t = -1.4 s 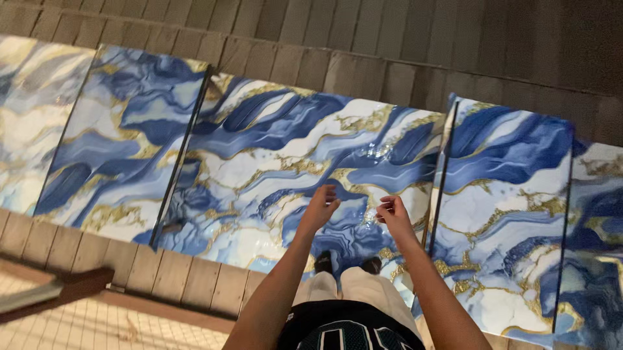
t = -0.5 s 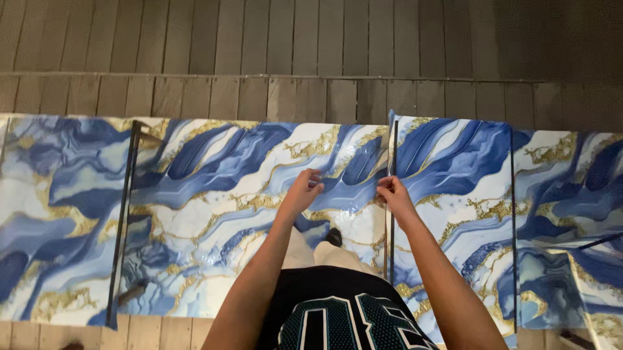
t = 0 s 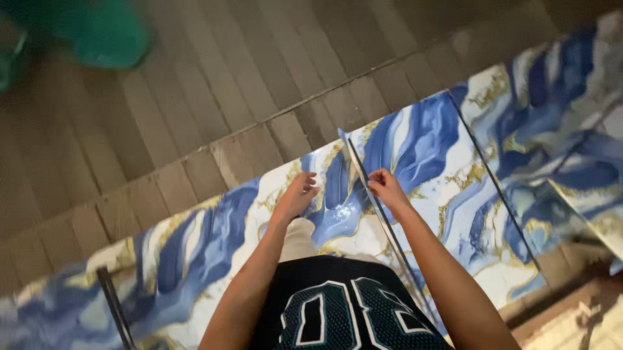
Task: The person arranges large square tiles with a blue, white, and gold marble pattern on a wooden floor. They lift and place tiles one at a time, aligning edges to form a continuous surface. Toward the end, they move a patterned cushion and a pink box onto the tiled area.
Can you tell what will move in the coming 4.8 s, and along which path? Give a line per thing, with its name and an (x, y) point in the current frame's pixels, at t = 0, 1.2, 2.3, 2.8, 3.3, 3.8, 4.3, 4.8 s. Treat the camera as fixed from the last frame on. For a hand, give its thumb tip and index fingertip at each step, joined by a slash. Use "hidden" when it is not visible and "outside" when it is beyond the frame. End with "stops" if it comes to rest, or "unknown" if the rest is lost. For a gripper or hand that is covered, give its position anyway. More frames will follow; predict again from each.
left hand: (317, 189)/(315, 176) (330, 71)/(333, 64) (422, 13)/(428, 15) outside outside outside outside outside
right hand: (369, 182)/(370, 178) (398, 93)/(399, 93) (440, 83)/(441, 83) (506, 54)/(506, 54) (567, 32)/(566, 34) outside outside outside

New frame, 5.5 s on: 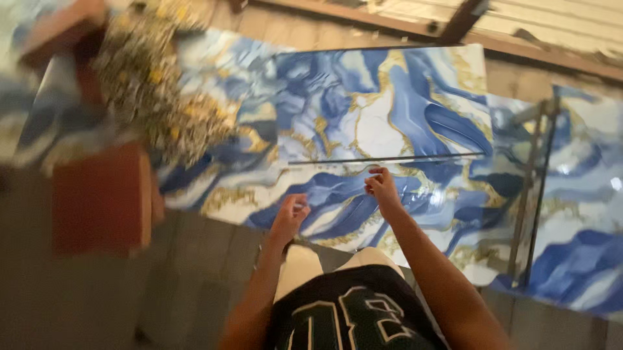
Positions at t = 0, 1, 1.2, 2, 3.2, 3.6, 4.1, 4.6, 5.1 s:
blue marble-patterned low table: (382, 105) (382, 105) (382, 105) (382, 105) (382, 105) (339, 149) (332, 148) (346, 157) (356, 150)
left hand: (308, 209)/(305, 198) (306, 146)/(311, 140) (300, 144)/(306, 139) (268, 129)/(276, 125) (283, 128)/(268, 122) (281, 125)/(275, 132) (267, 132)/(263, 136) (261, 141)/(258, 146) (271, 118)/(267, 107)
right hand: (368, 179)/(370, 171) (351, 163)/(358, 160) (342, 170)/(350, 169) (294, 172)/(304, 173) (330, 184)/(346, 196) (334, 186)/(340, 191) (321, 194)/(329, 199) (319, 197)/(323, 205) (323, 179)/(343, 178)

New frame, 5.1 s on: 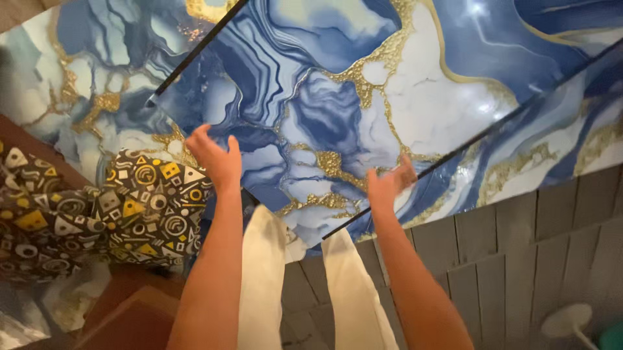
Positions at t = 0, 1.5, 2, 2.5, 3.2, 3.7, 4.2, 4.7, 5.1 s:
blue marble-patterned low table: (399, 87) (390, 48) (437, 49) (419, 75) (419, 78) (403, 82) (328, 62) stops
left hand: (231, 139)/(207, 128) (256, 59)/(242, 52) (269, 67)/(259, 62) (270, 81)/(257, 61) (261, 140)/(231, 111) (308, 193)/(275, 179) (264, 218)/(257, 209) (194, 275)/(195, 268) (184, 267)/(190, 262)
right hand: (371, 170)/(404, 155) (289, 48)/(287, 8) (312, 54)/(310, 10) (307, 52)/(302, 15) (371, 142)/(388, 110) (406, 182)/(429, 174) (264, 204)/(264, 188) (176, 262)/(178, 244) (177, 221)/(179, 206)

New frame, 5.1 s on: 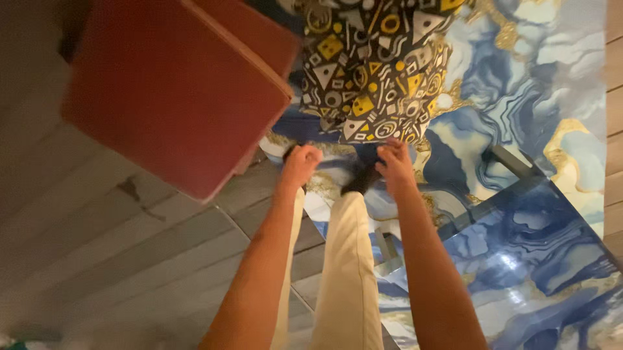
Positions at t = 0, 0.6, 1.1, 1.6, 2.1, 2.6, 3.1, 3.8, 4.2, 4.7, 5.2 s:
red square seat cushion: (175, 92) (175, 92) (175, 92) (175, 92) (175, 92) (175, 92) (175, 92) (175, 92) (198, 101) (174, 85) (160, 77)
black and yellow patterned pillow: (375, 83) (373, 99) (360, 124) (352, 143) (300, 5) outside stops
left hand: (320, 153)/(317, 151) (323, 94)/(304, 86) (346, 155)/(334, 137) (334, 194)/(330, 185) (265, 64)/(259, 61) outside (243, 37)/(234, 31) (212, 177)/(203, 184) (195, 177)/(187, 191) (200, 169)/(182, 185) (214, 135)/(196, 145)
right hand: (383, 150)/(390, 141) (420, 111)/(438, 102) (410, 146)/(390, 151) (416, 159)/(423, 135) outside outside outside (273, 28)/(289, 14) (266, 18)/(295, 4) (236, 40)/(267, 25) (240, 74)/(227, 24)

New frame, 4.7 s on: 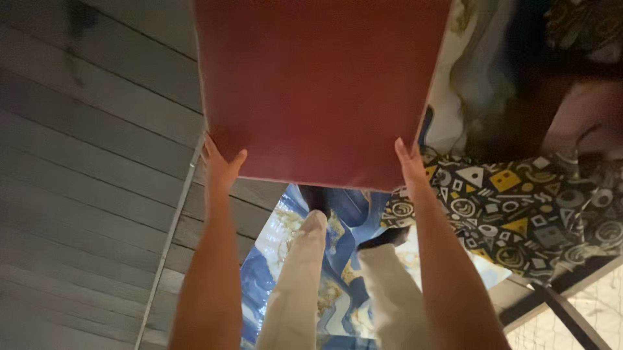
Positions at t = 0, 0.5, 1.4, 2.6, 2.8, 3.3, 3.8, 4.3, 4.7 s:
red square seat cushion: (316, 87) (317, 68) outside outside stops
pair of black and yellow patterned pillows: (492, 209) (492, 209) (492, 209) (453, 217) (442, 213) (490, 250) outside outside outside
left hand: (245, 154)/(204, 138) (293, 150)/(261, 129) (362, 102)/(353, 64) (424, 187)/(450, 150) (423, 191)/(427, 169) (442, 228)/(448, 211) (585, 107)/(567, 90) outside (569, 187)/(581, 150)
right hand: (400, 140)/(409, 139) (372, 155)/(406, 123) (418, 98)/(442, 57) (413, 238)/(420, 234) (415, 227)/(414, 222) (431, 267)/(433, 260) (592, 189)/(579, 187) (599, 130)/(622, 135) (486, 248)/(477, 255)

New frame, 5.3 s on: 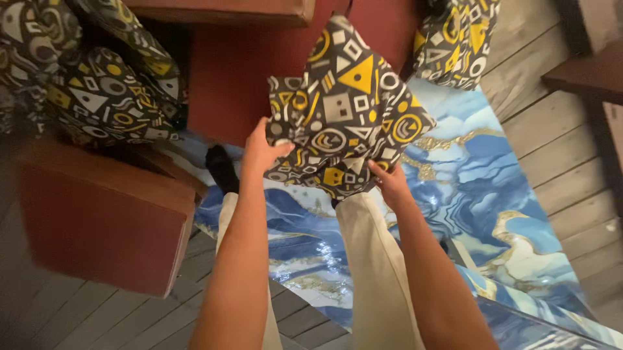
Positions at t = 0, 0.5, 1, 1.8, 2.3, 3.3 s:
black and yellow patterned pillow: (343, 117) (207, 50) outside outside outside hidden
black and yellow patterned pillow: (456, 41) (456, 41) (456, 41) outside outside outside
left hand: (292, 144)/(269, 121) (119, 130)/(66, 109) outside (444, 69)/(439, 55) outside (174, 33)/(154, 0)
right hand: (372, 166)/(377, 159) (247, 107)/(257, 83) (187, 44)/(199, 40) (440, 73)/(450, 58) outside (235, 27)/(246, 7)

